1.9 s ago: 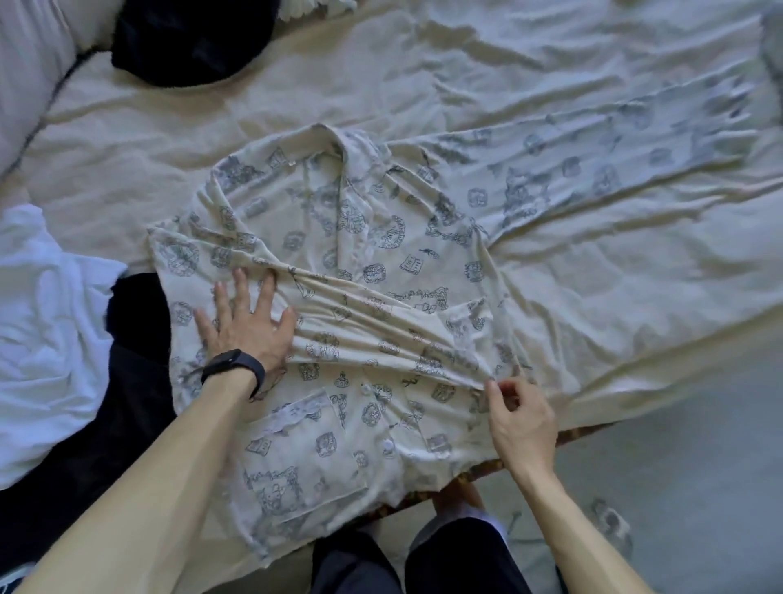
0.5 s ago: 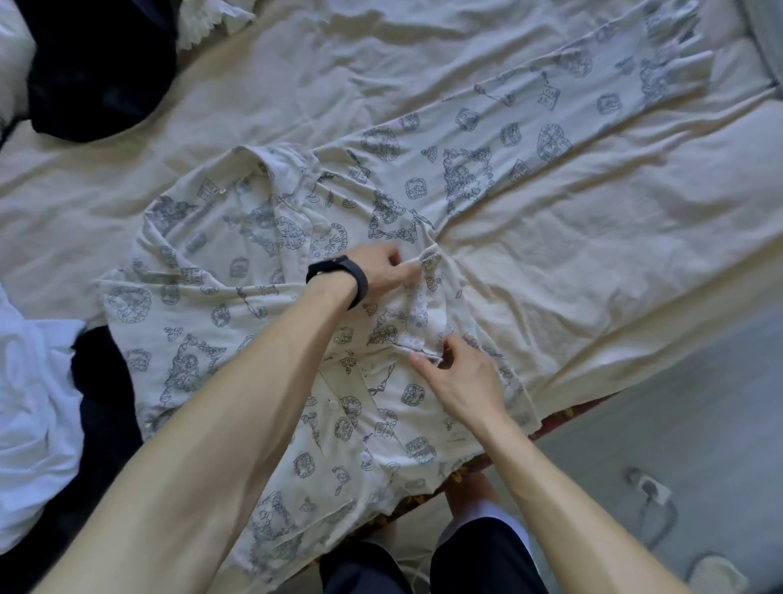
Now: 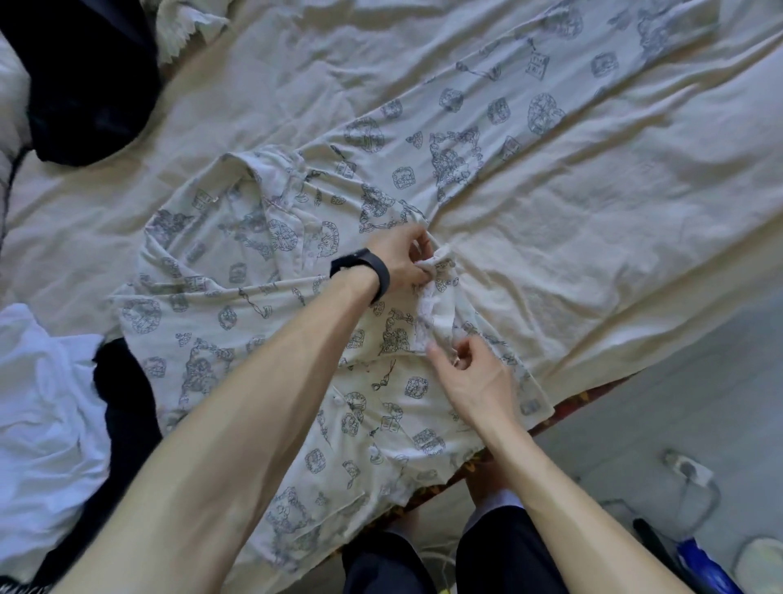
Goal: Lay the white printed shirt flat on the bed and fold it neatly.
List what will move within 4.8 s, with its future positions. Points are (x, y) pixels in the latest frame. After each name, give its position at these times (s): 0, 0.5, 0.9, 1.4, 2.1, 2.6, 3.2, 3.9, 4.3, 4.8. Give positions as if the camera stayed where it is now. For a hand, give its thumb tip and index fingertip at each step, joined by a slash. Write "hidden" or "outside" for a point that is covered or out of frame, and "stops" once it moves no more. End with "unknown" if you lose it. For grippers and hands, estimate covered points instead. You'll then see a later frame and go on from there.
white printed long-sleeved shirt: (349, 367) (316, 349) (298, 348) (308, 344) (356, 236) (362, 212) (310, 365) (314, 362) (318, 331) (316, 326)
left hand: (430, 274)/(429, 256) (256, 339)/(226, 313) (265, 355)/(208, 312) (273, 368)/(221, 328) (554, 76)/(532, 32) outside (199, 441)/(211, 430) (283, 312)/(251, 291) (307, 165)/(298, 168) (311, 150)/(300, 150)
right hand: (440, 344)/(453, 363) (342, 338)/(352, 314) (339, 358)/(347, 284) (378, 359)/(376, 299) outside/(681, 16) outside (410, 379)/(395, 326) (377, 273)/(389, 270) (387, 239)/(391, 254) (410, 244)/(409, 263)

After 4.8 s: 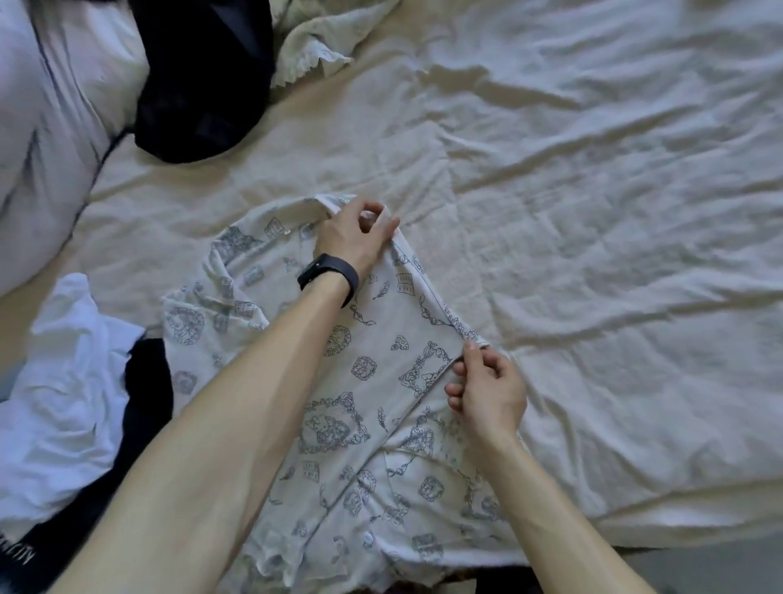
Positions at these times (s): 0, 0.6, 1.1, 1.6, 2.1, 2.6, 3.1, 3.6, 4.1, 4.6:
white printed long-sleeved shirt: (349, 398) (347, 397) (315, 396) (329, 398) (336, 412) (344, 417) (336, 468) outside outside (354, 472)
left hand: (396, 217)/(385, 210) (394, 200)/(389, 217) (384, 341)/(358, 299) (313, 462)/(282, 421) (242, 567)/(199, 558) outside outside outside outside (136, 463)/(160, 481)
right hand: (469, 341)/(463, 360) (475, 342)/(471, 354) (407, 327)/(409, 317) (344, 345)/(357, 284) (465, 475)/(529, 431) (506, 572)/(515, 558) outside outside outside (466, 368)/(474, 384)

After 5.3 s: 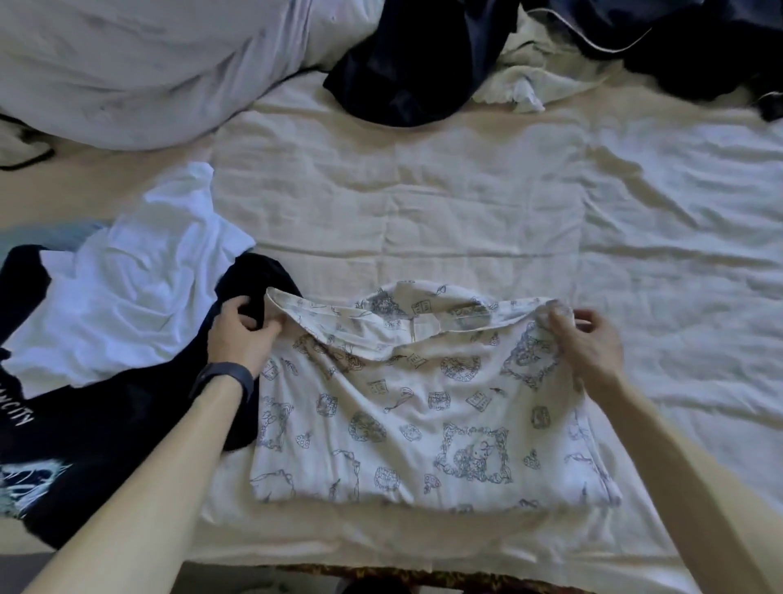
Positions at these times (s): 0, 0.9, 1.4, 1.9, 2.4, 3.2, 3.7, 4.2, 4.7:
white printed long-sleeved shirt: (428, 404) (432, 387) (431, 382) (459, 423) (486, 461) (486, 465) (483, 462) (480, 461) (476, 459)
left hand: (277, 321)/(252, 304) (276, 271)/(266, 275) (289, 471)/(292, 499) (289, 512)/(292, 504) (324, 571)/(321, 561) (439, 350)/(431, 353) (430, 356)/(399, 372) (415, 367)/(404, 341) (363, 371)/(346, 334)
right hand: (552, 308)/(561, 315) (578, 284)/(582, 284) (590, 484)/(569, 506) (661, 521)/(658, 527) (678, 562)/(678, 563) (516, 360)/(527, 369) (568, 352)/(580, 378) (570, 362)/(581, 349) (569, 367)/(589, 334)

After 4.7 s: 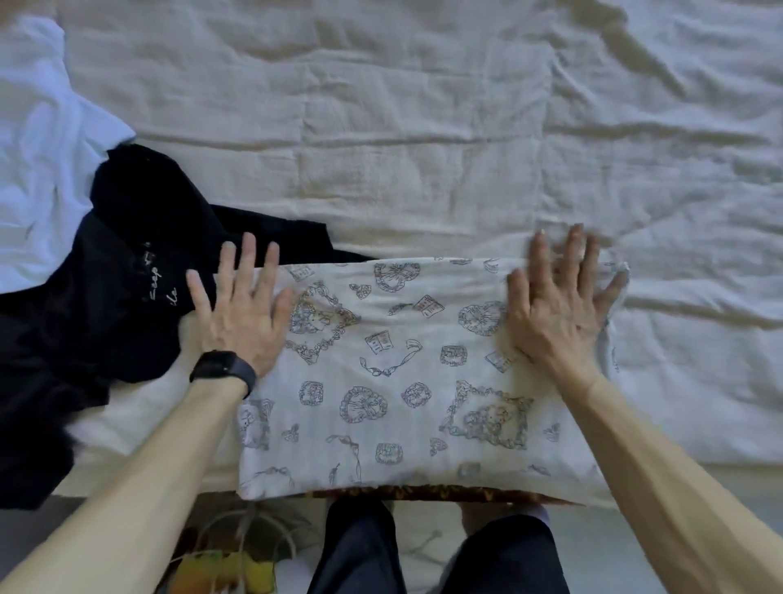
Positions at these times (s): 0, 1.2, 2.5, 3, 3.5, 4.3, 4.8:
white printed long-sleeved shirt: (422, 377) (489, 388) (396, 403) (317, 406) (300, 406) (329, 384) (359, 416)
left hand: (285, 287)/(264, 246) (600, 483)/(617, 423) (441, 469)/(442, 480) (254, 479)/(254, 470) (255, 471)/(257, 466) (277, 468)/(273, 472) (312, 514)/(306, 516)
right hand: (522, 272)/(548, 233) (706, 405)/(708, 356) (514, 306)/(515, 308) (295, 318)/(288, 326) (221, 305)/(216, 304) (375, 474)/(389, 451) (432, 506)/(433, 499)

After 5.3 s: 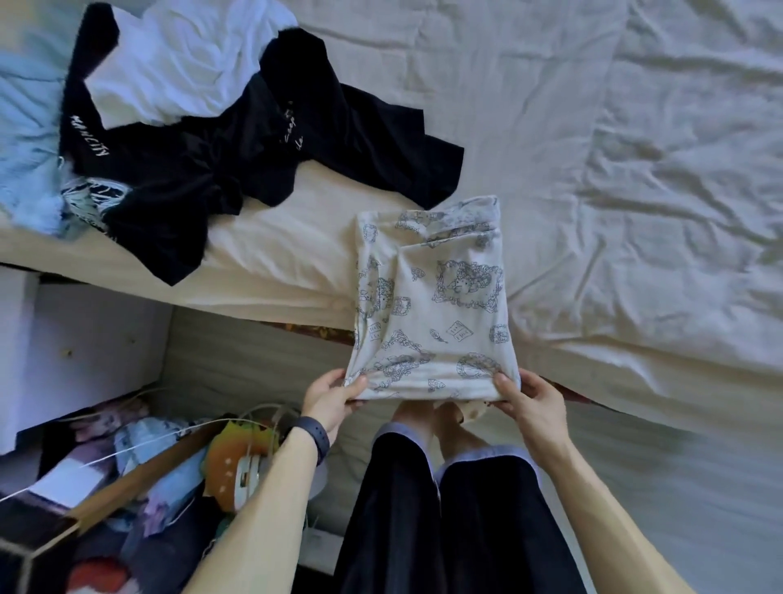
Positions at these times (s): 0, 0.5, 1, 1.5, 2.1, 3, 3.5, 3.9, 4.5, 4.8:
white printed long-sleeved shirt: (432, 304) (434, 335) (420, 275) (419, 268) (427, 267) (458, 267) (561, 284) hidden hidden hidden
left hand: (366, 382)/(357, 372) (359, 405)/(348, 373) (355, 251)/(351, 272) (357, 237)/(340, 236) (398, 263)/(397, 228) (410, 249)/(397, 243) (506, 234)/(492, 214) unknown
right hand: (496, 376)/(496, 373) (508, 399)/(521, 381) (485, 240)/(492, 244) (493, 220)/(497, 242) (462, 245)/(475, 216) (518, 256)/(521, 245) (662, 295)/(663, 286) unknown

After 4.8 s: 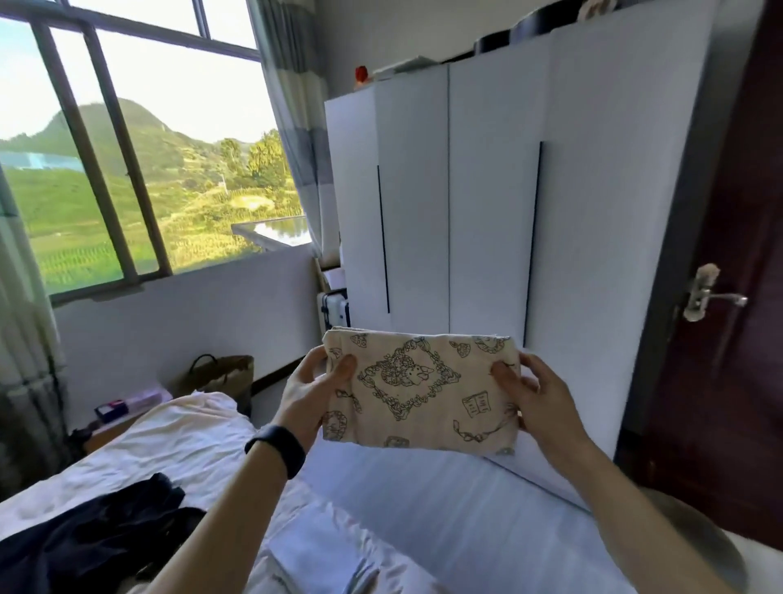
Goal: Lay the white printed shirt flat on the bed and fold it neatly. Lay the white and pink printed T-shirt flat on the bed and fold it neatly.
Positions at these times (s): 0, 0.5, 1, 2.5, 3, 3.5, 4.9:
white printed long-sleeved shirt: (421, 392) (476, 277) (448, 272) (315, 419) (274, 469) (263, 479) (266, 496)
left hand: (353, 363)/(350, 353) (438, 254)/(430, 253) (419, 267)/(408, 268) (313, 444)/(316, 455) (278, 497)/(281, 497) (271, 493)/(260, 510) (275, 494)/(257, 510)
right hand: (495, 363)/(494, 352) (525, 259)/(523, 254) (476, 252)/(469, 252) (296, 403)/(294, 404) (251, 457)/(248, 461) (242, 472)/(228, 474) (262, 493)/(243, 506)

